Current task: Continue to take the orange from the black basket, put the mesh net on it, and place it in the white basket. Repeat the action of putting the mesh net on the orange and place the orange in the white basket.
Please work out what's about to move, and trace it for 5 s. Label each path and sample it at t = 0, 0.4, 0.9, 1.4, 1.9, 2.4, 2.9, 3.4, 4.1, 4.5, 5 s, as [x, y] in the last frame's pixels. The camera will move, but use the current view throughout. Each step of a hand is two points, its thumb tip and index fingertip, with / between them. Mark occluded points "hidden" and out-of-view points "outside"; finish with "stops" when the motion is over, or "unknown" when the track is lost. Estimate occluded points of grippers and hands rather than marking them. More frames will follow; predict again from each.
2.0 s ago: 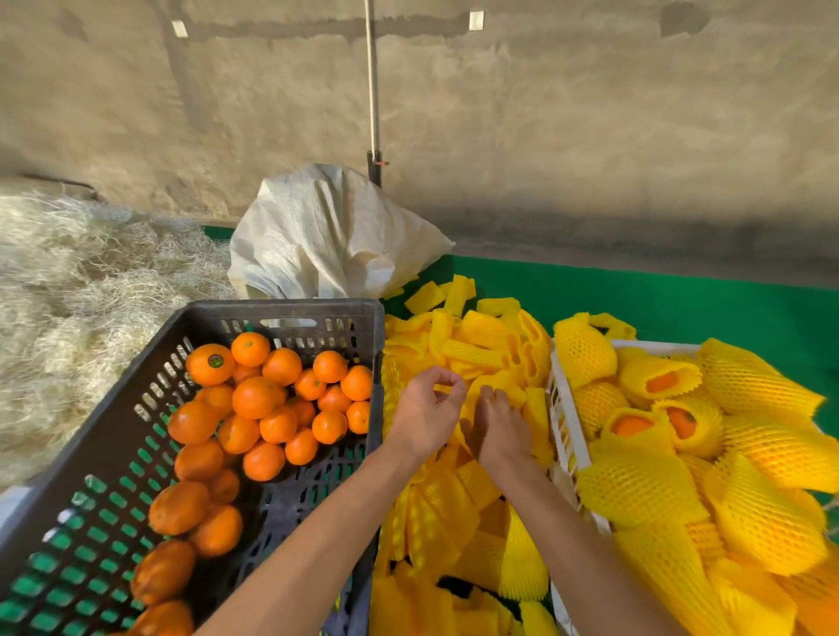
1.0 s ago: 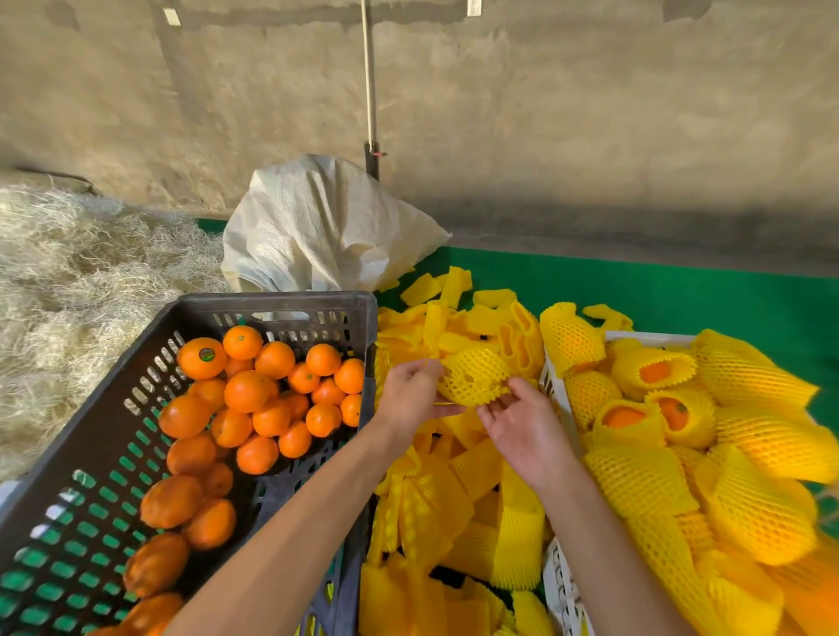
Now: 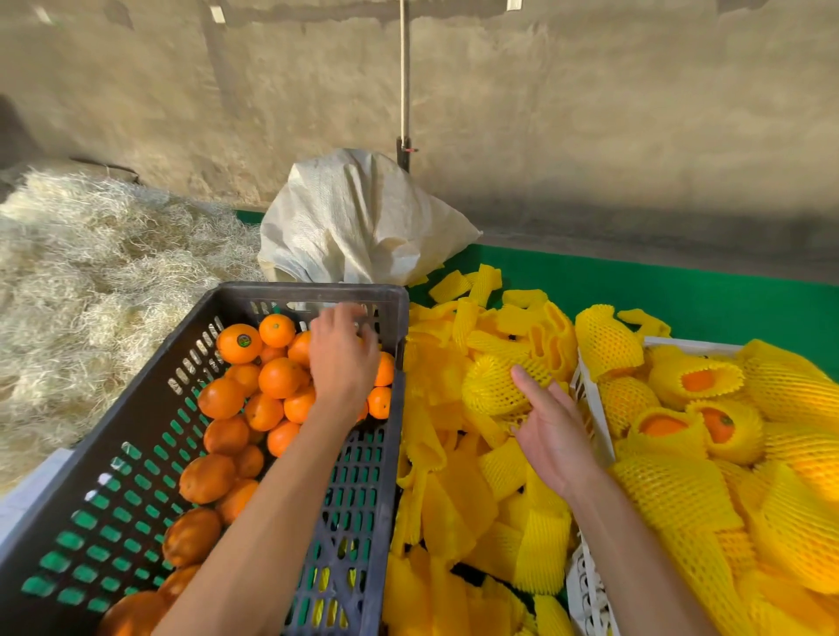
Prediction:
yellow foam mesh net: [501, 386] [503, 388] [515, 375] [524, 382] [509, 390] [502, 377] [487, 370] [737, 450] [636, 488] [671, 491] [671, 491]
orange: [281, 378] [278, 384] [427, 307] [490, 355] [511, 389] [517, 371] [496, 368] [804, 487] hidden hidden hidden
orange: [236, 501] [236, 501] [236, 501] [236, 501] [236, 501] [236, 501] [236, 501] [236, 501] [236, 501] [242, 493] [248, 484]
left hand: [365, 331]/[359, 317] [291, 384]/[300, 360] [445, 315]/[431, 277] [496, 357]/[483, 333] [507, 370]/[500, 357] [489, 349]/[501, 362] [483, 331]/[500, 341] [660, 454]/[664, 485] [538, 442]/[539, 466] [321, 441]/[306, 459] [244, 505]/[260, 487]
right hand: [512, 373]/[515, 352] [515, 373]/[525, 357] [559, 376]/[544, 362] [527, 383]/[553, 349] [489, 403]/[521, 364] [511, 378]/[523, 348] [493, 391]/[522, 349] [708, 473]/[797, 421] [595, 498]/[641, 451] [429, 522]/[453, 478] [426, 491]/[440, 501]

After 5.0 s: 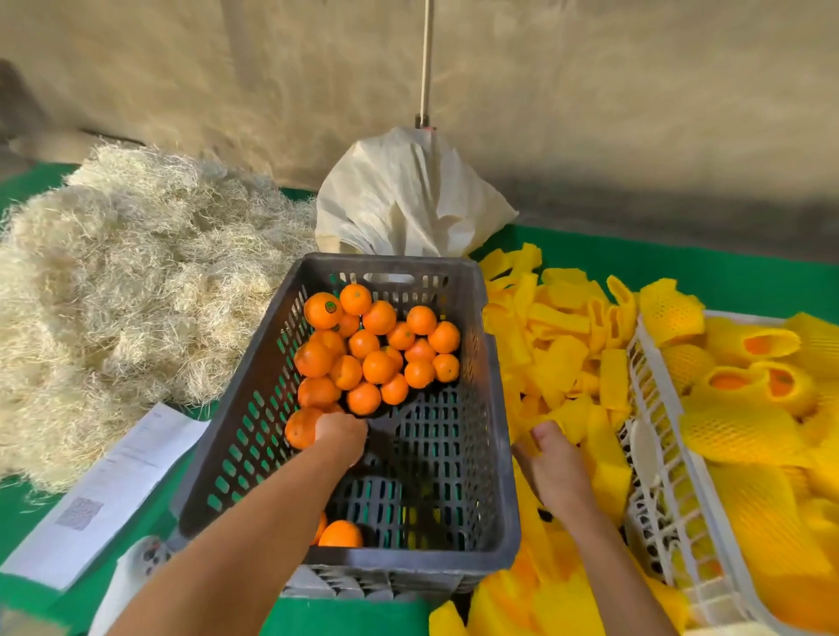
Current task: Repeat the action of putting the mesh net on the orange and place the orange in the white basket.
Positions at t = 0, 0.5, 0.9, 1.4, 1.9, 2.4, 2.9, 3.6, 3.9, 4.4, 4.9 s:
yellow foam mesh net: [535, 439] [535, 396] [554, 374] [579, 401] [612, 386] [590, 383] [569, 358] [581, 370] [577, 362] [596, 355] [596, 338]
orange: [343, 433] [434, 371] [534, 366] [549, 384] [624, 397] [578, 400] [586, 410] [610, 389] [601, 373] [633, 361] [627, 350]
left hand: [343, 450]/[351, 437] [451, 367]/[420, 382] [527, 337]/[536, 351] [541, 349]/[566, 370] [623, 353]/[621, 377] [626, 402]/[572, 397] [587, 381]/[555, 369] [630, 379]/[580, 344] [609, 381]/[562, 328] [649, 356]/[610, 318] [612, 360]/[611, 349]
right hand: [513, 437]/[526, 445] [547, 387]/[555, 379] [554, 402]/[560, 356] [614, 412]/[596, 377] [624, 399]/[638, 377] [604, 372]/[603, 371] [624, 387]/[625, 354] [663, 393]/[642, 378] [638, 389]/[639, 363] [674, 360]/[660, 330] [657, 383]/[654, 335]

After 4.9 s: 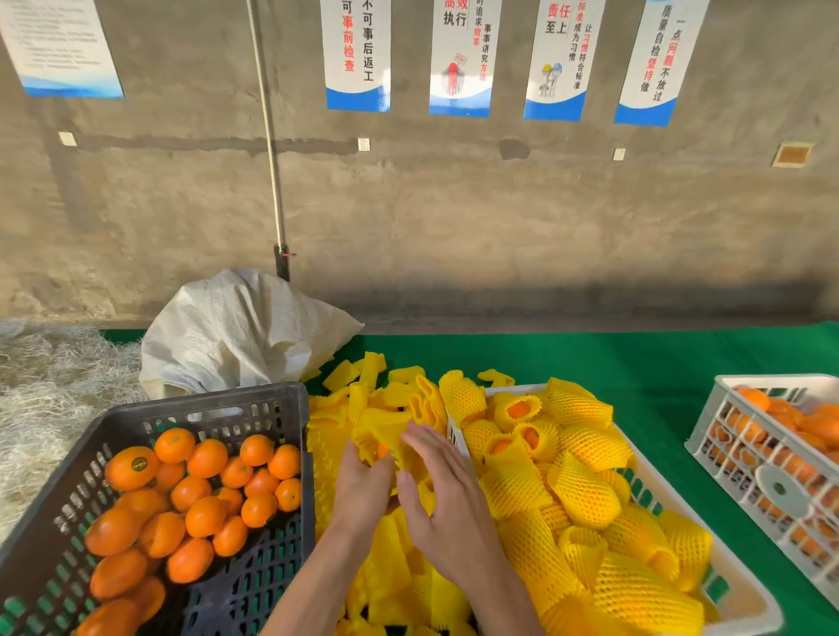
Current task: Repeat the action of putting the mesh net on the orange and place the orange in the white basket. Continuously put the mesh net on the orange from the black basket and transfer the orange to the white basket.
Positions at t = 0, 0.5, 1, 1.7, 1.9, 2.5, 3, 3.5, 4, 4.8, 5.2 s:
yellow foam mesh net: [391, 435] [553, 459] [597, 528] stops
orange: [385, 446] [552, 462] hidden hidden hidden hidden hidden hidden hidden hidden hidden
yellow foam mesh net: hidden hidden hidden [395, 510] [403, 476] [255, 496] [223, 559] [258, 485] [265, 509] [217, 505] [277, 477]
orange: [107, 620] [107, 620] [107, 620] [107, 620] [107, 620] [107, 620] [118, 608] [190, 527] [215, 486] [193, 521] [261, 480]
left hand: [390, 454]/[389, 445] [528, 443]/[544, 465] [414, 472]/[415, 485] [379, 509]/[386, 498] [389, 507]/[387, 494] [217, 533]/[207, 561] [120, 621]/[113, 582] [193, 502]/[185, 528] [197, 476]/[248, 495] [221, 508]/[172, 511] [252, 496]/[263, 493]
right hand: [402, 470]/[400, 429] [537, 495]/[579, 459] [434, 523]/[428, 496] [388, 504]/[396, 526] [389, 466]/[400, 472] [236, 512]/[235, 493] [210, 541]/[213, 530] [255, 464]/[259, 450] [250, 490]/[260, 464] [197, 509]/[207, 496] [268, 515]/[272, 436]

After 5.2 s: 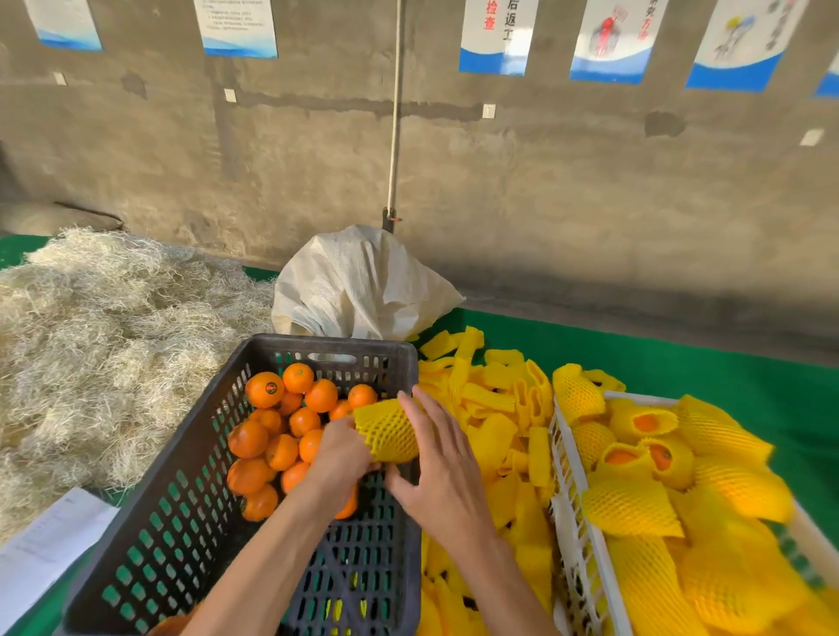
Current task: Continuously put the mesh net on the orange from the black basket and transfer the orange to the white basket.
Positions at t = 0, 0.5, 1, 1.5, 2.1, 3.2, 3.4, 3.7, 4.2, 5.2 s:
yellow foam mesh net: [387, 430] [661, 429] [715, 483] stops
orange: [384, 431] [671, 434] hidden hidden hidden hidden hidden hidden hidden hidden
yellow foam mesh net: hidden hidden [530, 512] [507, 495] [482, 474] [505, 441] [507, 434] [480, 425] [494, 427] [782, 483]
orange: [345, 501] [345, 501] [345, 501] [345, 488] [365, 451] [485, 432] [485, 449] [477, 446] [493, 449] [798, 492]
left hand: [370, 442]/[381, 443] [562, 442]/[556, 436] [517, 427]/[521, 429] [355, 490]/[359, 459] [376, 468]/[356, 435] [477, 410]/[472, 421] [483, 427]/[469, 445] [480, 424]/[442, 421] [491, 434]/[488, 424] [664, 429]/[659, 429]
right hand: [387, 465]/[402, 392] [653, 455]/[714, 425] [615, 446]/[627, 427] [490, 515]/[507, 494] [481, 468]/[490, 472] [487, 438]/[480, 425] [507, 417]/[499, 424] [492, 435]/[497, 410] [514, 440]/[524, 412] [781, 534]/[803, 472]

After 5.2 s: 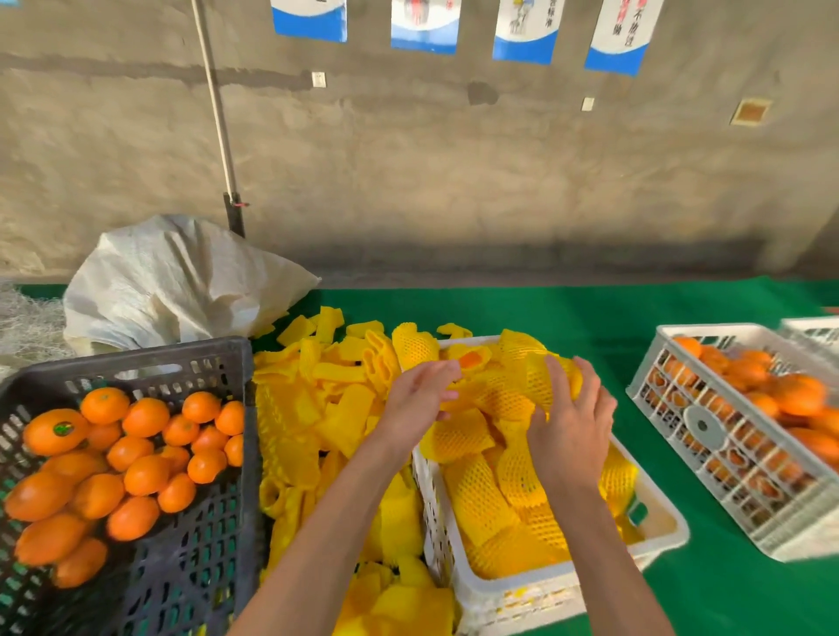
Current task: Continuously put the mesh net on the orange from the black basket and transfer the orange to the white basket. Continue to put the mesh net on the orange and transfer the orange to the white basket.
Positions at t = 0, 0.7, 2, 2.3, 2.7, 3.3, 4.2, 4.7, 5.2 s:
yellow foam mesh net: [551, 380] [587, 432] stops
yellow foam mesh net: hidden [348, 550] [348, 550] [361, 517] [288, 443] [227, 475] [226, 424] [266, 443] [237, 439]
orange: hidden hidden hidden hidden hidden hidden [149, 407] [238, 452] [268, 441]
left hand: [456, 361]/[457, 362] [290, 392]/[303, 396] [280, 429]/[293, 436] [293, 437]/[300, 438] [283, 440]/[296, 458] [199, 462]/[223, 462] [148, 397]/[144, 398] [240, 441]/[242, 440] [249, 434]/[280, 433]
right hand: [549, 420]/[557, 368] [389, 421]/[387, 410] [380, 578]/[375, 571] [345, 510]/[358, 508] [298, 451]/[308, 435] [246, 429]/[231, 440] [252, 424]/[244, 409] [259, 450]/[271, 427] [233, 474]/[255, 435]

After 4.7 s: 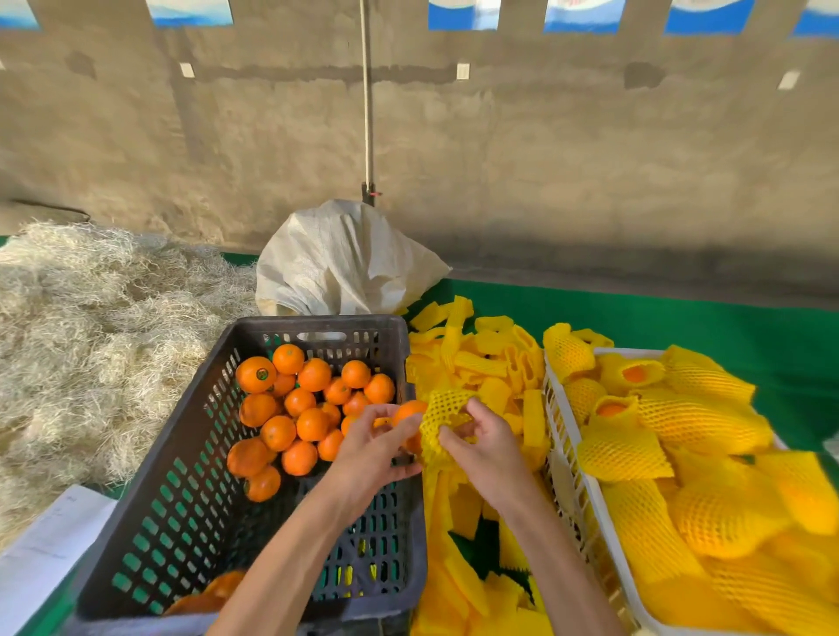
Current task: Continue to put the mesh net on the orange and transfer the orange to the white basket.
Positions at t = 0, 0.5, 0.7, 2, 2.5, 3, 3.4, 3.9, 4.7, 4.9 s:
yellow foam mesh net: [446, 422] [434, 413] [442, 423] [489, 449] [519, 422] [706, 428] [669, 443] stops
orange: [412, 424] [446, 421] [453, 420] [470, 418] [514, 418] [697, 430] [698, 447] [700, 468] stops
orange: hidden hidden hidden [252, 458] [252, 458] [252, 458] [252, 458] [252, 458] [266, 432] [336, 389]
yellow foam mesh net: hidden hidden hidden hidden hidden hidden hidden hidden [442, 464] [441, 442]
left hand: [423, 415]/[415, 413] [438, 411]/[457, 415] [418, 396]/[453, 399] [460, 414]/[491, 416] [510, 379]/[486, 384] [605, 397]/[600, 403] [552, 397]/[557, 400] [337, 424]/[319, 418] [294, 435]/[286, 416] [352, 385]/[356, 362]
right hand: [434, 426]/[440, 407] [419, 445]/[437, 412] [428, 434]/[442, 394] [511, 419]/[501, 405] [508, 416]/[522, 371] [670, 456]/[717, 418] [622, 429]/[647, 399] [443, 491]/[455, 450] [434, 450]/[444, 433] [449, 406]/[463, 401]

